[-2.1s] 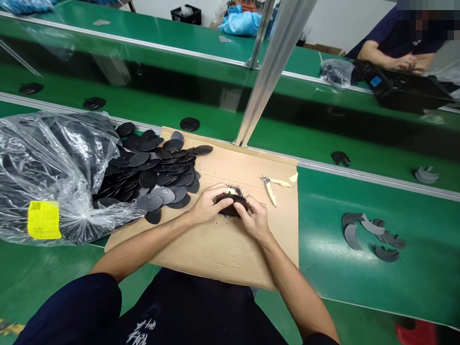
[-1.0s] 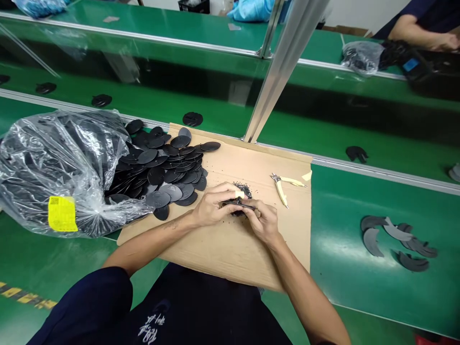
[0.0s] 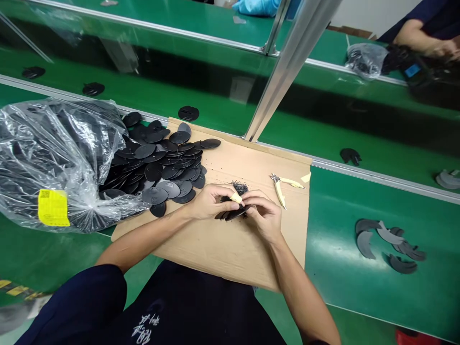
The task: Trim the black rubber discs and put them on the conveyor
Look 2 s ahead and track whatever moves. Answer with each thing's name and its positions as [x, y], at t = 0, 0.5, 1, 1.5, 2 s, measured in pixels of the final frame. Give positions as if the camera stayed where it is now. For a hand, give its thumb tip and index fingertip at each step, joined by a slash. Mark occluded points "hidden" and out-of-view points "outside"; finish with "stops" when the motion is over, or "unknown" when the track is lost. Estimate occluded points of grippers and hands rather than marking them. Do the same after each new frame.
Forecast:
yellow-handled cutters: [280, 185] [280, 185] [281, 185] [264, 191] [258, 200]
black rubber disc assembly: [234, 211] [234, 212] [232, 193] [234, 191] [239, 196]
left hand: [241, 207]/[243, 206] [243, 207]/[245, 208] [240, 196]/[241, 190] [239, 195]/[241, 187] [241, 198]/[242, 191]
right hand: [245, 207]/[240, 204] [246, 205]/[243, 205] [263, 189]/[273, 174] [261, 192]/[258, 183] [248, 205]/[248, 189]

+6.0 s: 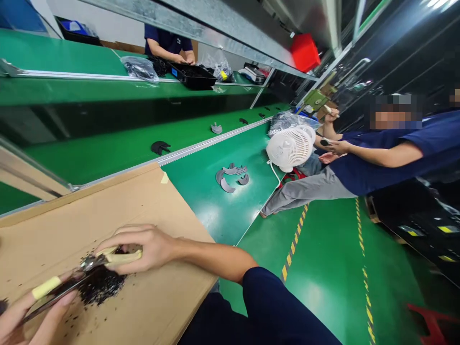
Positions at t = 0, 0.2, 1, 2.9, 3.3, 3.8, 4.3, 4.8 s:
yellow-handled cutters: [114, 258] [110, 255] [96, 253] [135, 194] [132, 194] [134, 193] [138, 197] [143, 198]
black rubber disc assembly: hidden hidden [66, 272] outside outside outside outside outside
curved black piece with pins: [160, 148] [160, 148] [160, 148] [160, 148] [160, 148] [160, 148] [160, 148] [138, 144]
right hand: [102, 268]/[95, 253] [108, 257]/[95, 250] [102, 249]/[84, 247] [137, 195]/[128, 192] [137, 194]/[129, 189] [137, 193]/[131, 187] [142, 198]/[133, 191] [139, 200]/[137, 196]

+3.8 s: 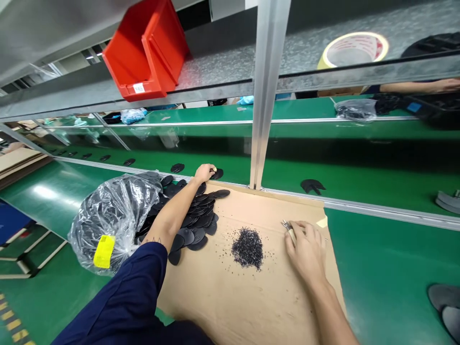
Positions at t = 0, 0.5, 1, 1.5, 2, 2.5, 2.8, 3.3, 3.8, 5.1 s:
yellow-handled cutters: [290, 230] [289, 235] stops
black rubber disc assembly: [216, 173] [206, 175] stops
curved black piece with pins: [312, 186] [312, 186] [313, 192] [291, 224] [270, 235] [260, 231] [260, 239] [254, 241] [254, 242] [252, 255]
black rubber disc: [221, 194] [221, 194] [221, 194] [221, 194] [220, 195] [233, 206] [240, 232] [242, 237] [241, 237] [246, 255]
left hand: [217, 172]/[216, 168] [238, 185]/[232, 189] [309, 192]/[316, 197] [293, 216]/[290, 210] [223, 198]/[222, 193] [231, 193]/[230, 203] [242, 231]/[246, 228] [243, 235]/[241, 218] [244, 236]/[246, 225] [245, 250]/[254, 240]
right hand: [289, 231]/[286, 222] [289, 237]/[285, 226] [286, 237]/[286, 232] [283, 230]/[293, 212] [267, 235]/[266, 232] [268, 238]/[259, 226] [265, 243]/[257, 234] [260, 249]/[248, 241] [264, 243]/[263, 224] [247, 247]/[252, 252]

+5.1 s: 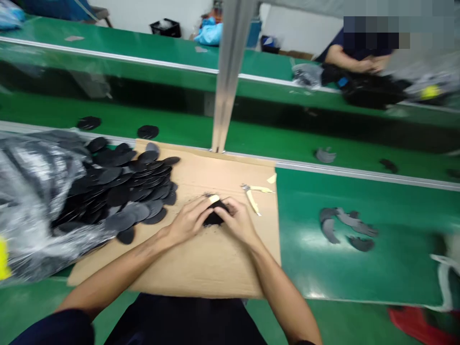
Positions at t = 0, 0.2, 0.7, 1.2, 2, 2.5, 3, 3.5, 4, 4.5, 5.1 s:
curved black piece with pins: [218, 213] [214, 214] [214, 210] [208, 212] [207, 214] [208, 214] [209, 214] [203, 223] [206, 236] [210, 220] [197, 204]
black rubber disc: [213, 214] [210, 214] [209, 210] [197, 210] [195, 213] [196, 213] [199, 214] [190, 225] [197, 235] [206, 220] [190, 201]
left hand: [211, 209]/[219, 198] [210, 212]/[216, 200] [211, 209]/[212, 199] [210, 215]/[215, 203] [211, 218]/[213, 206] [211, 218]/[213, 206] [210, 217]/[213, 207] [206, 215]/[211, 214] [209, 223]/[212, 228] [210, 220]/[214, 212] [201, 201]/[198, 195]
right hand: [213, 206]/[218, 209] [213, 209]/[217, 213] [214, 210]/[213, 212] [212, 211]/[208, 211] [212, 213]/[208, 213] [212, 213]/[209, 215] [211, 214]/[209, 216] [209, 219]/[208, 211] [212, 226]/[212, 224] [213, 216]/[214, 216] [245, 197]/[247, 187]

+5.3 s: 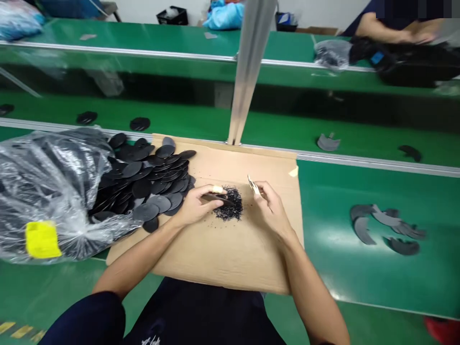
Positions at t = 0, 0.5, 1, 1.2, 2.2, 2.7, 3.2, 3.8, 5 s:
yellow-handled cutters: [254, 187] [242, 204] [243, 204] [245, 201] [250, 207] [247, 203] [246, 203] [255, 194] [265, 193]
curved black piece with pins: [218, 197] [223, 202] [222, 204] [223, 202] [229, 203] [230, 201] [230, 202] [233, 205] [205, 142]
black rubber disc: [211, 197] [215, 200] [213, 201] [214, 200] [223, 203] [222, 201] [222, 202] [221, 203] [198, 140]
left hand: [225, 201]/[224, 193] [224, 203]/[226, 196] [225, 203]/[226, 198] [226, 202]/[226, 196] [221, 200]/[231, 197] [226, 203]/[230, 196] [227, 204]/[230, 197] [220, 201]/[229, 197] [196, 136]/[199, 139]
right hand: [254, 190]/[248, 186] [237, 208]/[232, 195] [237, 206]/[232, 197] [239, 204]/[234, 194] [244, 205]/[238, 197] [244, 201]/[237, 193] [244, 200]/[236, 194] [247, 196]/[251, 186] [262, 190]/[255, 187]

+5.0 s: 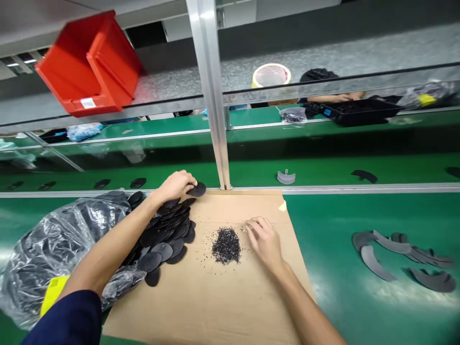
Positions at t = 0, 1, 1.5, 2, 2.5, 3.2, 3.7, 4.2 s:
yellow-handled cutters: [249, 227] [240, 244] [242, 240] [244, 237] stops
curved black piece with pins: [197, 190] hidden hidden hidden [174, 185] stops
black rubber disc: [193, 189] hidden hidden hidden [172, 185] stops
curved black piece with pins: [286, 178] [286, 178] [282, 192] [260, 213] [266, 223] [270, 202] [272, 202] [232, 226]
black rubber disc: [188, 202] [188, 202] [188, 202] [188, 202] [188, 202] [188, 202] [187, 200] [207, 211]
left hand: [191, 186]/[193, 188] [266, 198]/[265, 193] [280, 192]/[275, 190] [259, 208]/[255, 199] [249, 217]/[244, 203] [180, 218]/[182, 216] [190, 202]/[185, 201] [200, 209]/[197, 209]
right hand: [247, 225]/[242, 223] [239, 235]/[244, 237] [238, 235]/[243, 238] unknown

